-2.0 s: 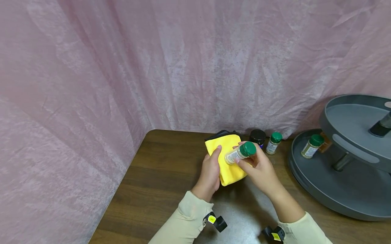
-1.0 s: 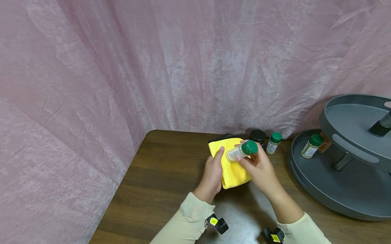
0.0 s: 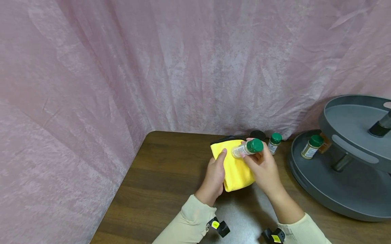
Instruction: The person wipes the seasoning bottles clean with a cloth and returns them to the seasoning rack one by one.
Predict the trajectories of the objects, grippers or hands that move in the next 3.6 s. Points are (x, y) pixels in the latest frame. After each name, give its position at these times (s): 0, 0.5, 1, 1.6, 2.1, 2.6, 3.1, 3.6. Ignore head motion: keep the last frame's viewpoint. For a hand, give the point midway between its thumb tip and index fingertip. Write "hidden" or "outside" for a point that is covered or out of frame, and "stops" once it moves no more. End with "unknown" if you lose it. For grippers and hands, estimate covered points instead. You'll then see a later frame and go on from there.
yellow cloth with dark trim: (233, 165) (226, 159) (228, 158) (230, 162) (230, 160) (230, 158) (228, 156) (227, 154)
green-capped bottle of white seasoning: (247, 149) (242, 154) (249, 149) (246, 151) (246, 151) (252, 149) (259, 146) (275, 146)
left hand: (227, 150) (219, 145) (220, 146) (223, 148) (223, 147) (222, 146) (218, 144) (218, 143)
right hand: (242, 147) (236, 152) (243, 147) (240, 149) (241, 149) (247, 146) (253, 144) (270, 144)

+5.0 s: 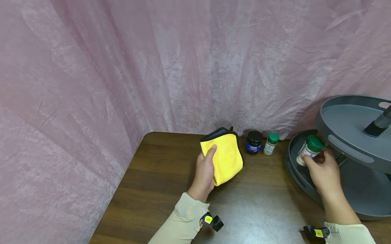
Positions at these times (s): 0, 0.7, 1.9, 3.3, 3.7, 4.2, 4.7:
green-capped bottle of white seasoning: (310, 150) (306, 160) (302, 161) (298, 148) stops
right hand: (306, 151) (306, 158) (308, 156) (304, 183) (298, 176) (289, 168) (287, 170)

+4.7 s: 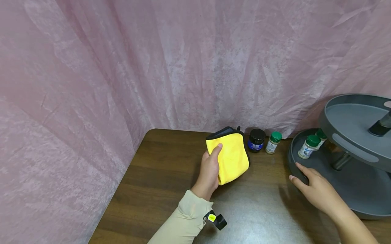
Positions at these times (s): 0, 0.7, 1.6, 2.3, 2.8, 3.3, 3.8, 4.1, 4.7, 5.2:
yellow cloth with dark trim: (229, 155) (228, 154) (228, 154) (228, 154) (228, 154) (227, 154) (227, 153) (225, 152) (229, 145) (230, 143)
green-capped bottle of tan seasoning: (274, 142) (274, 142) (274, 142) (273, 142) (272, 142) (273, 138) (256, 147) (246, 156) (246, 154) (244, 159)
left hand: (221, 143) (220, 143) (219, 143) (220, 143) (219, 143) (219, 142) (220, 142) (221, 142) (229, 147) (231, 149)
right hand: (290, 168) (285, 160) (277, 140) (274, 136) (270, 141) (268, 138) (250, 145) (238, 154) (238, 151) (236, 156)

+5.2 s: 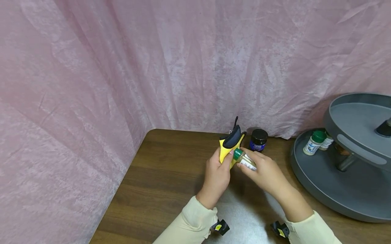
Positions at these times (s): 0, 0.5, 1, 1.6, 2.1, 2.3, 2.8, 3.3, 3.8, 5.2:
right hand: (237, 157) (235, 158) (239, 152) (236, 159) (235, 156) (238, 153) (241, 154) (236, 162) (236, 158) (243, 148)

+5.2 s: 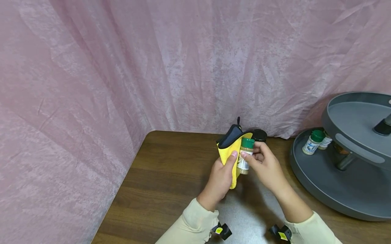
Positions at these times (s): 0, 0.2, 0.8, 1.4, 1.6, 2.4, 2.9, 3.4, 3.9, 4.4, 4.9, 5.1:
yellow cloth with dark trim: (231, 150) (232, 151) (226, 147) (231, 150) (232, 150) (228, 147) (234, 150) (228, 148) (226, 148) (229, 150) (224, 148) (225, 148)
green-capped bottle of tan seasoning: (246, 156) (247, 153) (238, 159) (245, 151) (246, 151) (241, 158) (248, 151) (240, 156) (240, 157) (244, 151) (237, 157) (238, 158)
left hand: (237, 153) (238, 154) (231, 149) (237, 152) (237, 153) (233, 150) (239, 154) (233, 150) (231, 149) (235, 151) (229, 148) (229, 148)
right hand: (242, 149) (245, 146) (236, 153) (245, 146) (245, 145) (237, 152) (246, 145) (239, 150) (237, 152) (243, 145) (237, 152) (236, 154)

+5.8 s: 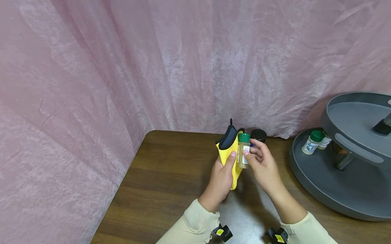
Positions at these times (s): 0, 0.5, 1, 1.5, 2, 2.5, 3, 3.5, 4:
yellow cloth with dark trim: (229, 150) (228, 149) (224, 147) (230, 150) (228, 150) (223, 146) (230, 152) (234, 159) (237, 164)
green-capped bottle of tan seasoning: (243, 150) (243, 153) (238, 157) (244, 150) (243, 154) (237, 159) (245, 154) (252, 146) (252, 145)
left hand: (234, 151) (233, 149) (229, 147) (234, 151) (232, 150) (228, 146) (231, 149) (230, 147) (232, 151)
right hand: (244, 146) (241, 147) (236, 152) (246, 145) (240, 149) (233, 154) (242, 148) (249, 144) (249, 145)

